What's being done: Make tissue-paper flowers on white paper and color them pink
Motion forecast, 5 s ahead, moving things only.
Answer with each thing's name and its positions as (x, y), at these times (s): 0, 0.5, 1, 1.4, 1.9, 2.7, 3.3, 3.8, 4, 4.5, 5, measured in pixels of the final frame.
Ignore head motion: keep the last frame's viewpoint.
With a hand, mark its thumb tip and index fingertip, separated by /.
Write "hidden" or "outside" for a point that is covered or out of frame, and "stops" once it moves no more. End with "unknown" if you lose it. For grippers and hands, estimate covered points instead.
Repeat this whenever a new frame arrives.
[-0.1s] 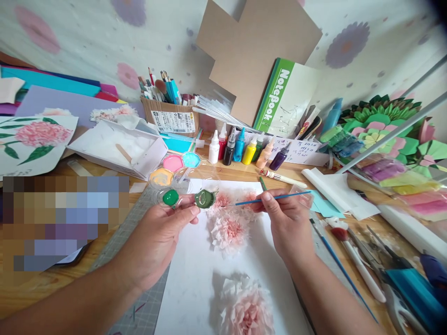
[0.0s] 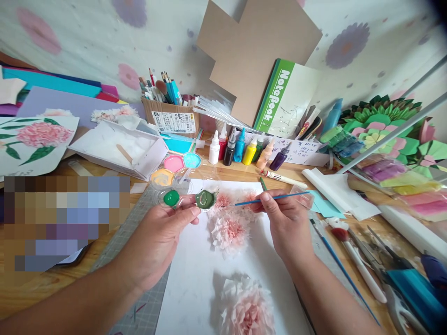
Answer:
clear flower-shaped paint palette: (184, 181) (184, 182) (184, 182) (185, 183) (196, 190) (207, 202) (216, 211) (216, 209) (216, 209) (222, 220) (222, 225)
thin blue paintbrush: (271, 199) (269, 199) (272, 199) (268, 202) (303, 207) (317, 216) (324, 219) (291, 226) (279, 222) (312, 199) (321, 205)
left hand: (202, 208)/(200, 209) (203, 208)/(199, 211) (203, 207)/(199, 214) (203, 209)/(201, 212) (207, 215)/(211, 210) unknown
right hand: (262, 193)/(259, 201) (260, 194)/(258, 201) (262, 194)/(259, 202) (255, 197)/(253, 205) (300, 201)/(292, 203) (299, 211)/(299, 207) (317, 214)/(306, 220) (270, 225)/(266, 232) (268, 218)/(260, 226) (320, 188)/(312, 198) (303, 199)/(296, 208)

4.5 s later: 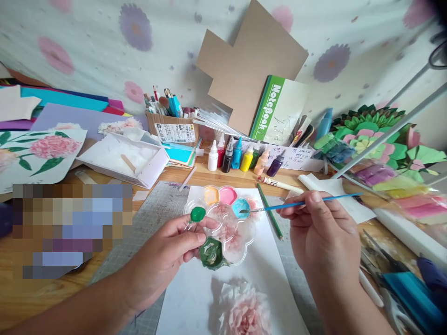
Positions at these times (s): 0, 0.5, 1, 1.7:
thin blue paintbrush: (300, 203) (308, 208) (310, 211) (303, 216)
left hand: (207, 230)/(211, 225) (205, 232)/(201, 231) stops
right hand: (306, 193)/(301, 202) (292, 203)/(286, 212) (284, 210)/(281, 218) (284, 211)/(279, 227)

